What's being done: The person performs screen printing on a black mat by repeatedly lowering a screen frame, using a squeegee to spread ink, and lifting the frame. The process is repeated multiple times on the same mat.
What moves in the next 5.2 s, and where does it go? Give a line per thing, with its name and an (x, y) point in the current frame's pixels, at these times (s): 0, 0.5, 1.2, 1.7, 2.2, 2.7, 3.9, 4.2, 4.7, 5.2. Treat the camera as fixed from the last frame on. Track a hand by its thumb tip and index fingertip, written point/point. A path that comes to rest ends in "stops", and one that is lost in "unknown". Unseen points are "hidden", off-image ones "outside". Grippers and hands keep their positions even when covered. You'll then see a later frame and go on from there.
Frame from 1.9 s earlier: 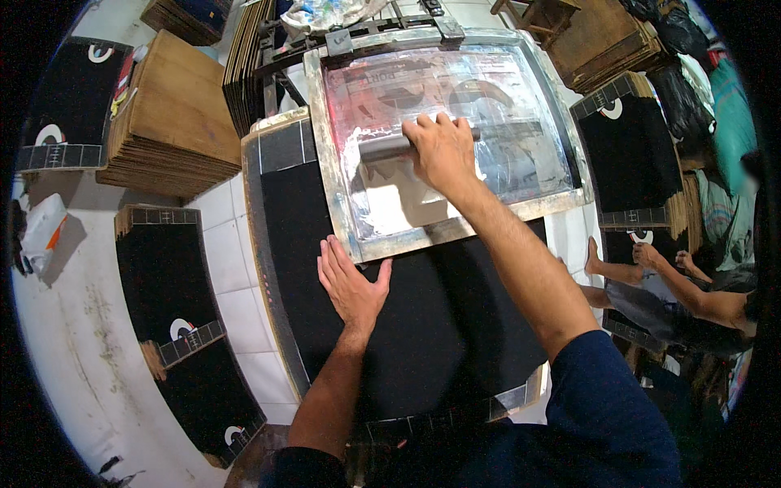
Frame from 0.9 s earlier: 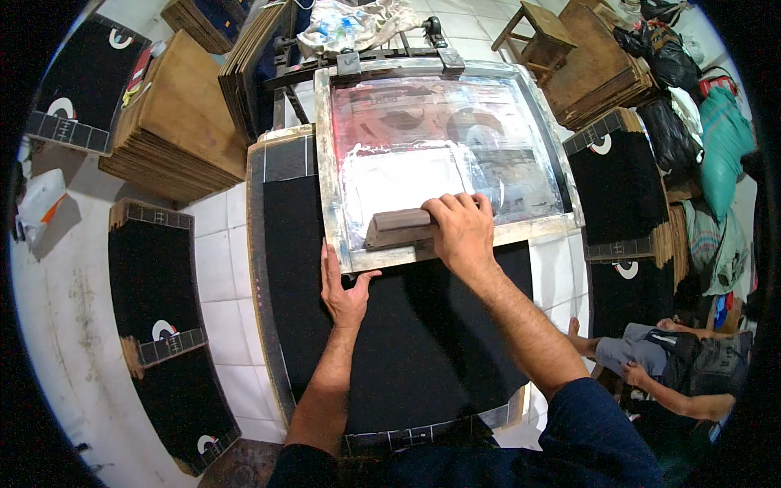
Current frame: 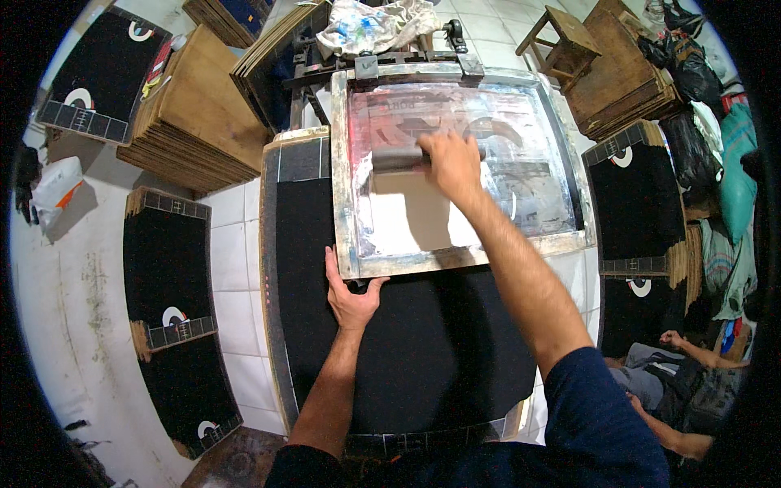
squeegee: (422, 157) (437, 250) outside outside outside outside outside outside outside hidden
screen printing frame: (459, 168) (463, 170) outside outside outside (508, 4) (511, 6) (503, 11) outside outside
board with black shirt: hidden hidden hidden hidden (287, 312) (213, 475) (375, 286) (426, 295) (407, 305) (404, 304)
left hand: (387, 275)/(328, 247) (376, 269)/(323, 239) (286, 345)/(284, 348) (308, 397)/(306, 396) (279, 409)/(275, 408) (170, 486)/outside (264, 409)/(279, 417) (285, 398)/(295, 412) (309, 414)/(289, 405) (309, 412)/(289, 404)
right hand: (420, 170)/(422, 153) (441, 259)/(439, 238) outside outside outside outside outside outside outside outside

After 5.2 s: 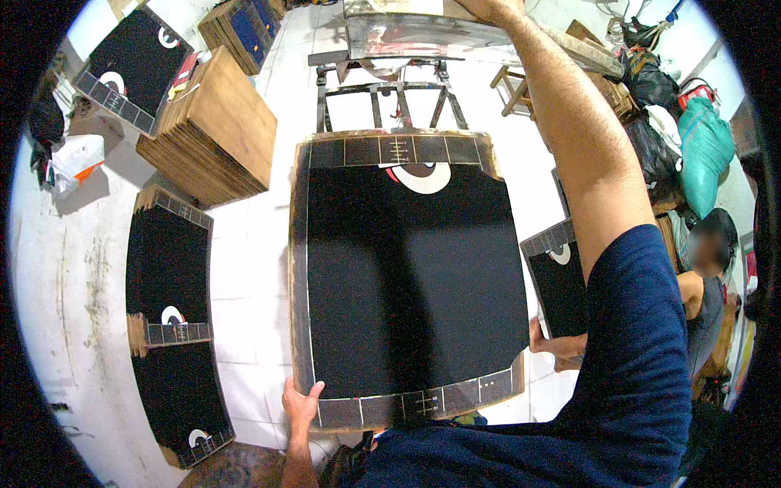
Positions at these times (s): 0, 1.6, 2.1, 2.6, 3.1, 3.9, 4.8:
squeegee: hidden (434, 198) (427, 181) (424, 153) (427, 151) (432, 208) (429, 175)
screen printing frame: (458, 30) (445, 159) stops
left hand: (322, 385)/(300, 380) (398, 247)/(357, 217) stops
right hand: outside (428, 204)/(433, 192) (432, 175)/(429, 172) (421, 161)/(424, 151) (423, 162)/(426, 151) (443, 208)/(437, 200) (430, 184)/(430, 169)

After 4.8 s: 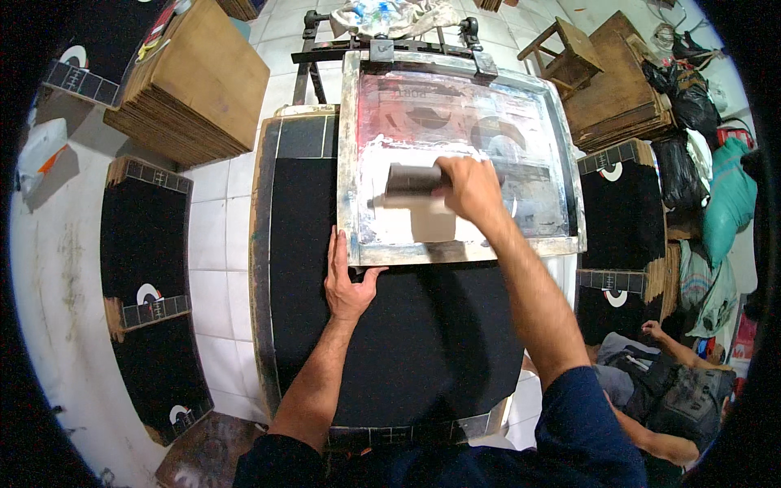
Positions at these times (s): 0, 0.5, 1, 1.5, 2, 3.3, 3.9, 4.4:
squeegee: (437, 179) (435, 233) (484, 130) outside outside outside outside outside
screen printing frame: (456, 159) (460, 159) (513, 129) (525, 9) outside (551, 38) (552, 38) (538, 28)
board with black shirt: hidden hidden hidden hidden hidden (306, 325) (352, 259) (397, 258)
left hand: (381, 264)/(341, 231) (377, 262)/(341, 229) (397, 186)/(292, 122) (267, 346)/(270, 349) (300, 399)/(313, 400) outside (253, 381)/(230, 378) (250, 401)/(263, 403)
right hand: (437, 192)/(440, 172) (452, 234)/(443, 221) (457, 150)/(510, 114) outside outside outside outside outside

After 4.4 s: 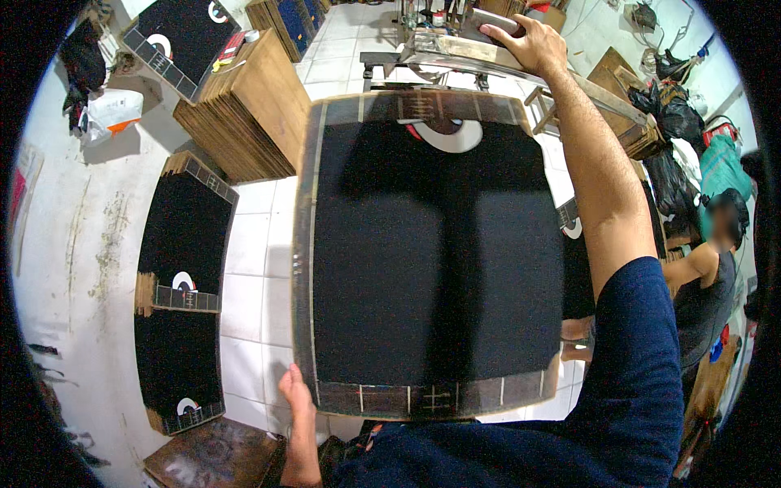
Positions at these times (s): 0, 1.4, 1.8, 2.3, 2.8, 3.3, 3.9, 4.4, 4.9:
squeegee: (503, 27) hidden (497, 104) (463, 190) (461, 160) (464, 178) (465, 187) (462, 197) (464, 203)
screen printing frame: (512, 67) (489, 63) (512, 121) (483, 161) stops
board with black shirt: (430, 254) (427, 273) stops
left hand: (289, 364)/(301, 370) (331, 375)/(301, 363) (390, 183)/(386, 170) (421, 225)/(386, 203) unknown
right hand: (483, 34)/(512, 20) (483, 5)/(514, 7) (472, 111)/(497, 94) (454, 198)/(461, 186) (455, 171)/(461, 159) (463, 180)/(464, 172) (466, 190)/(465, 181) (467, 191)/(465, 184) (473, 207)/(467, 198)

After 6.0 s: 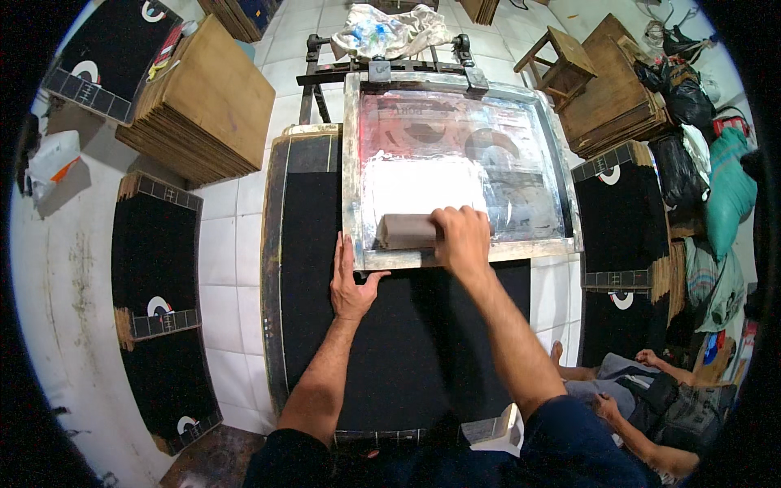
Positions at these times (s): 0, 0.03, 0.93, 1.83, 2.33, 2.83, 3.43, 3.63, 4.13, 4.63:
squeegee: (430, 231) (430, 238) outside outside outside outside outside outside outside hidden
screen printing frame: (456, 171) (458, 171) (517, 33) (474, 16) (524, 28) (518, 36) (528, 37) (511, 18) (494, 24) (498, 8)
board with black shirt: hidden hidden hidden (318, 309) (232, 354) (325, 329) (361, 269) (359, 280) (409, 287) (403, 288)
left hand: (384, 270)/(347, 236) (383, 269)/(347, 236) (261, 304)/(247, 296) (292, 410)/(291, 412) (165, 372)/(161, 377) outside (261, 394)/(247, 397) (242, 413)/(253, 418) (277, 391)/(283, 400) (297, 400)/(279, 395)
right hand: (435, 223)/(432, 207) (439, 240)/(434, 224) outside outside outside outside outside outside outside outside

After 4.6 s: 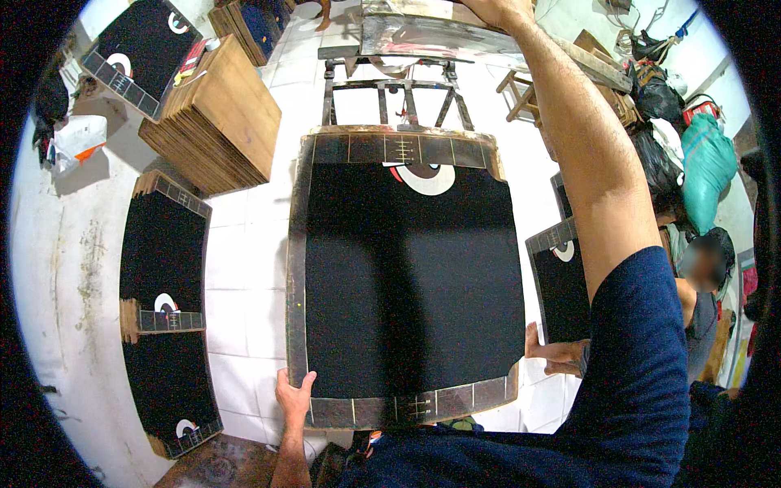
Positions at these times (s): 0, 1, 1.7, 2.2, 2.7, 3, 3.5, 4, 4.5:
squeegee: hidden hidden hidden hidden (440, 197) (431, 183) (425, 147) (431, 159) (433, 201)
screen printing frame: (470, 34) (462, 26) (464, 30) (459, 20) (457, 152) (451, 155) (448, 158) stops
left hand: (312, 373)/(294, 370) (312, 327)/(284, 320) (435, 163)/(415, 143) (404, 128)/(401, 126) (349, 212)/(371, 214) (393, 239)/(355, 209) stops
right hand: outside outside outside outside (427, 196)/(437, 185) (427, 192)/(430, 180) (419, 158)/(425, 145) (433, 164)/(429, 155) (440, 197)/(436, 188)

